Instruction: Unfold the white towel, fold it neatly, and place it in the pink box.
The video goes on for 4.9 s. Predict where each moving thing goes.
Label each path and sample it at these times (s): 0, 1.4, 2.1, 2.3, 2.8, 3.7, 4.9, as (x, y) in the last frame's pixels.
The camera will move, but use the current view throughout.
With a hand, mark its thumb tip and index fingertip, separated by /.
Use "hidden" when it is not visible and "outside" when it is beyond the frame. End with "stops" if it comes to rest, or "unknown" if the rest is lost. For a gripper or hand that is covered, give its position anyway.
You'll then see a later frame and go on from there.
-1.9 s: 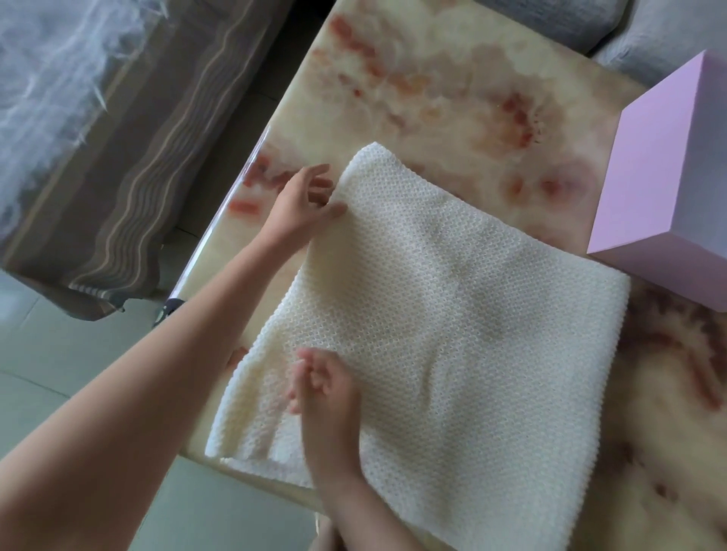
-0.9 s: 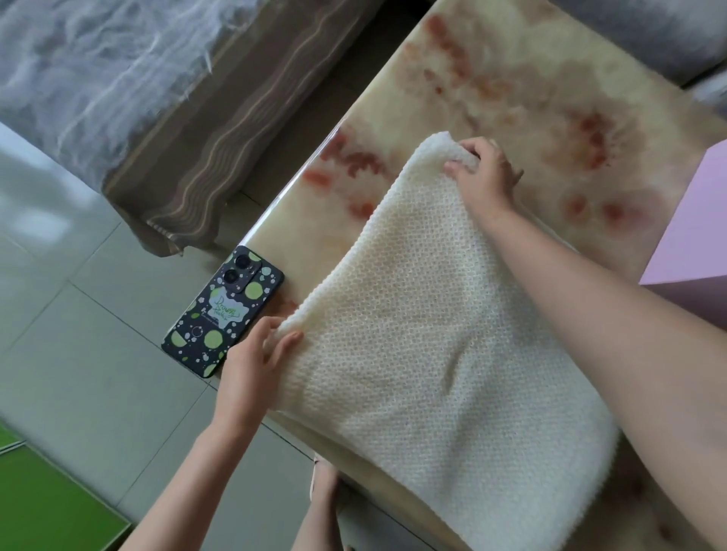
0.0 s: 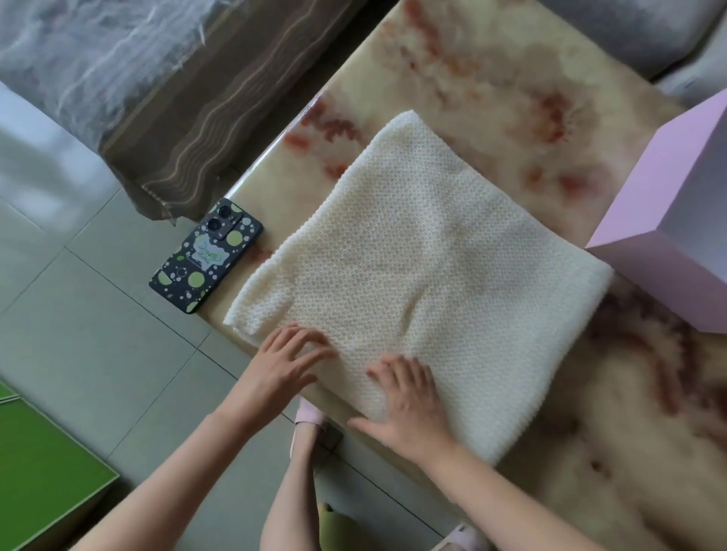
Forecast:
white knitted towel: (420, 290) (419, 301) (421, 297) (418, 298) (413, 300) (419, 298) (363, 267)
left hand: (320, 382)/(333, 348) (341, 320)/(317, 271) (429, 382)/(400, 316) (431, 413)/(413, 349) (488, 514)/(475, 458) (457, 497)/(464, 431) (266, 325)/(224, 300)
right hand: (349, 423)/(371, 378) (387, 251)/(405, 206) (390, 300)/(407, 224) (436, 333)/(448, 266) (581, 294)/(604, 300) (581, 293)/(613, 263) (434, 141)/(456, 97)

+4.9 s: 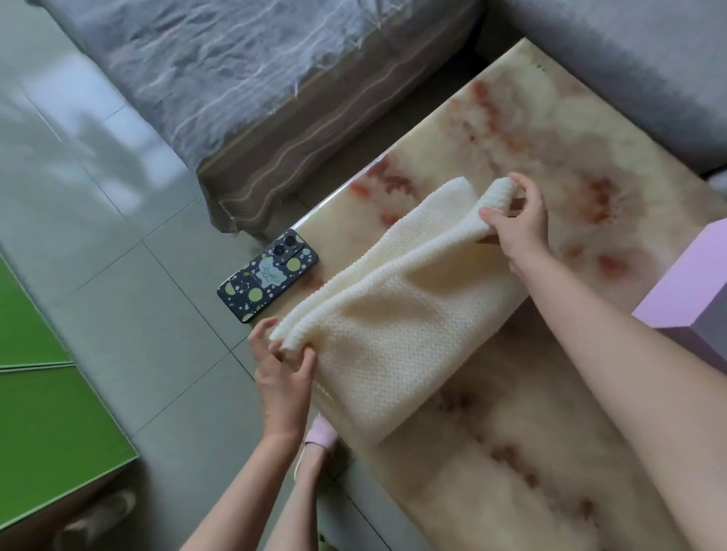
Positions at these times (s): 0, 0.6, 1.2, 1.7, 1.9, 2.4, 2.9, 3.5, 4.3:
white knitted towel: (403, 312) (403, 302) (403, 302) (399, 296) (401, 297) (403, 297) (404, 295) (407, 297) (415, 304)
left hand: (310, 348)/(281, 320) (301, 325)/(278, 305) (285, 345)/(273, 314) (315, 298)/(312, 279) (337, 307)/(328, 268) (386, 305)/(373, 256) (396, 309)/(385, 259) (340, 332)/(329, 283) (339, 348)/(326, 341)
right hand: (484, 212)/(509, 177) (436, 193)/(479, 165) (413, 236)/(432, 187) (409, 213)/(401, 203) (403, 229)/(400, 194) (415, 249)/(440, 201) (401, 289)/(428, 235) (363, 394)/(404, 320) (384, 426)/(398, 414)

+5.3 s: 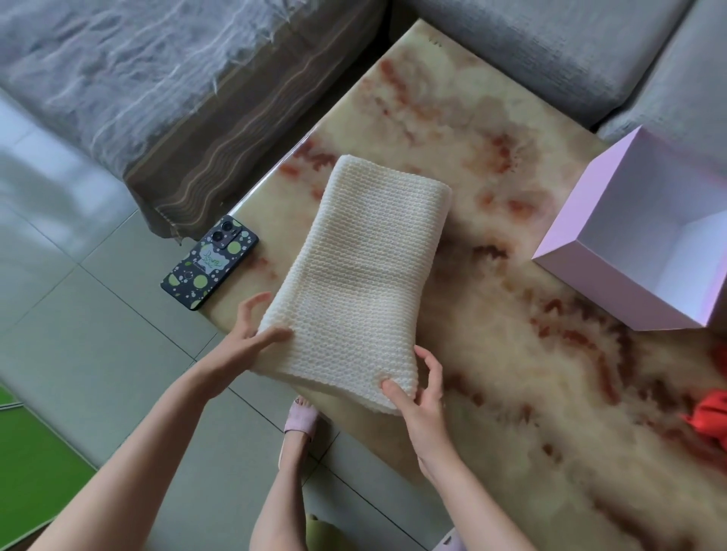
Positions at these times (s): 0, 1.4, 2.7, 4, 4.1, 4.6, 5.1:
white knitted towel: (361, 282) (379, 212) (387, 247) (385, 250) (385, 249) (415, 276) (423, 301)
left hand: (292, 334)/(277, 293) (352, 219)/(329, 151) (351, 263)/(352, 218) (354, 225)/(339, 183) (357, 226)/(350, 179) (376, 246)/(396, 224) (391, 297)/(407, 269)
right hand: (381, 385)/(410, 348) (388, 230)/(460, 181) (420, 271)/(444, 241) (424, 270)/(442, 241) (424, 271)/(444, 242) (467, 294)/(485, 250) (457, 317)/(485, 283)

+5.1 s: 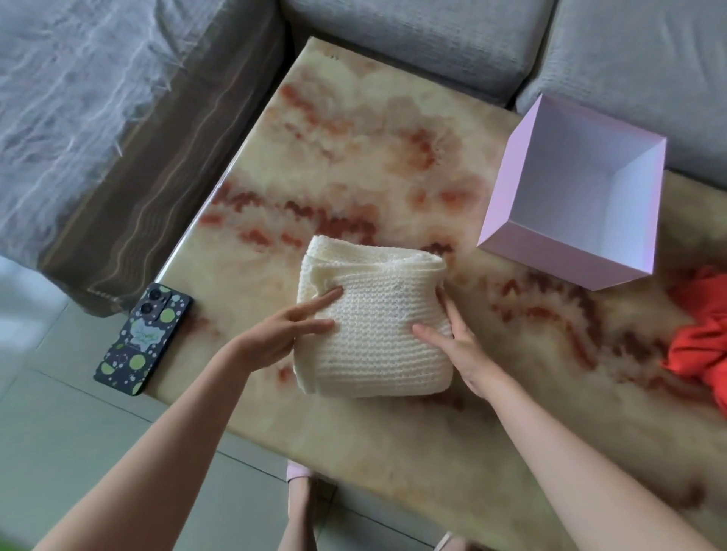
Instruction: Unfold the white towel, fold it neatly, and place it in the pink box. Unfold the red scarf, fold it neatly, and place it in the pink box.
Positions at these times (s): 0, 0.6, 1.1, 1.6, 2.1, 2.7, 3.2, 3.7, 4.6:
white knitted towel: (373, 323) (386, 320) (515, 233) (640, 160) (589, 186) (587, 195) (581, 194) (596, 190) (587, 194)
left hand: (336, 329)/(348, 294) (356, 320)/(360, 280) (487, 228)/(487, 170) (608, 151)/(614, 106) (564, 183)/(579, 145) (556, 182)/(575, 150) (576, 197)/(574, 153) (565, 224)/(571, 176) (627, 229)/(630, 196)
right hand: (411, 330)/(432, 286) (436, 329)/(450, 279) (585, 256)/(615, 187) (699, 181)/outside (627, 206)/(657, 161) (624, 201)/(667, 167) (594, 195)/(623, 161) (608, 245)/(622, 182) (681, 254)/(689, 239)

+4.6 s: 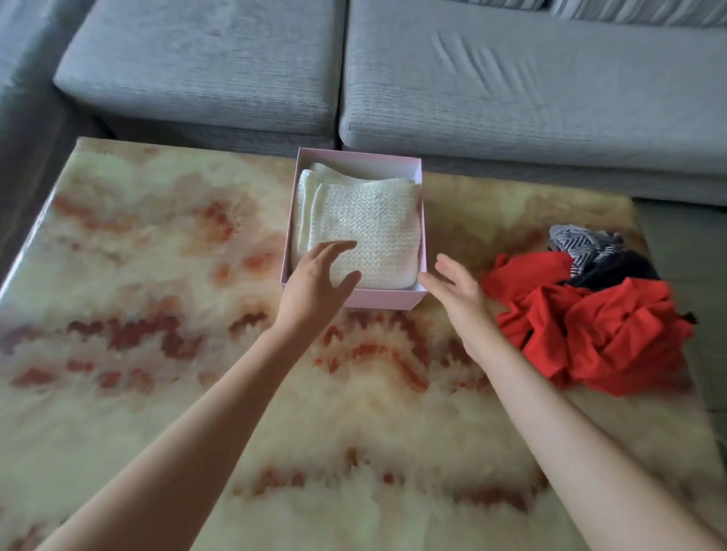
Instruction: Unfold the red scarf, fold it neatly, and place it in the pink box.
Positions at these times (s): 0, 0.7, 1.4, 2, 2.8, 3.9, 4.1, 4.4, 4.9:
red fringed scarf: (596, 335) (596, 335) (603, 339) (577, 413) (548, 422) (420, 463) (420, 453) (398, 458) (383, 457)
left hand: (360, 272)/(355, 240) (518, 368)/(516, 351) (570, 355)/(571, 346) (459, 436)/(480, 411) (458, 411)/(449, 405) (221, 445)/(214, 423) (217, 471)/(212, 439) (258, 466)/(250, 429) (280, 430)/(275, 423)
right hand: (421, 277)/(436, 255) (651, 342)/(707, 349) (640, 370)/(646, 374) (599, 442)/(608, 419) (482, 484)/(474, 477) (332, 537)/(340, 511) (352, 457)/(344, 442) (351, 403)/(370, 368) (329, 393)/(336, 384)

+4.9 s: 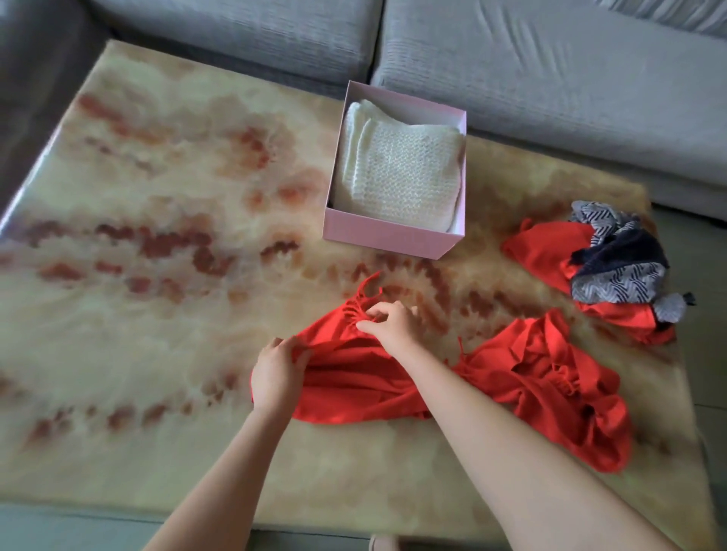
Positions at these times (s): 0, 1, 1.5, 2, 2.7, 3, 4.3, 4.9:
red fringed scarf: (403, 386) (371, 381) (270, 340) (157, 338) (156, 344) (149, 337) (162, 321) (204, 320)
left hand: (309, 351)/(302, 345) (255, 324)/(254, 313) (115, 361)/(120, 335) outside outside outside (22, 396)/outside (194, 395)/(187, 370)
right hand: (358, 322)/(364, 317) (334, 300)/(343, 286) (229, 289)/(233, 281) (66, 243)/(64, 237) (108, 258)/(115, 254) (87, 213)/(90, 210) (115, 239)/(105, 212) (236, 309)/(244, 297)

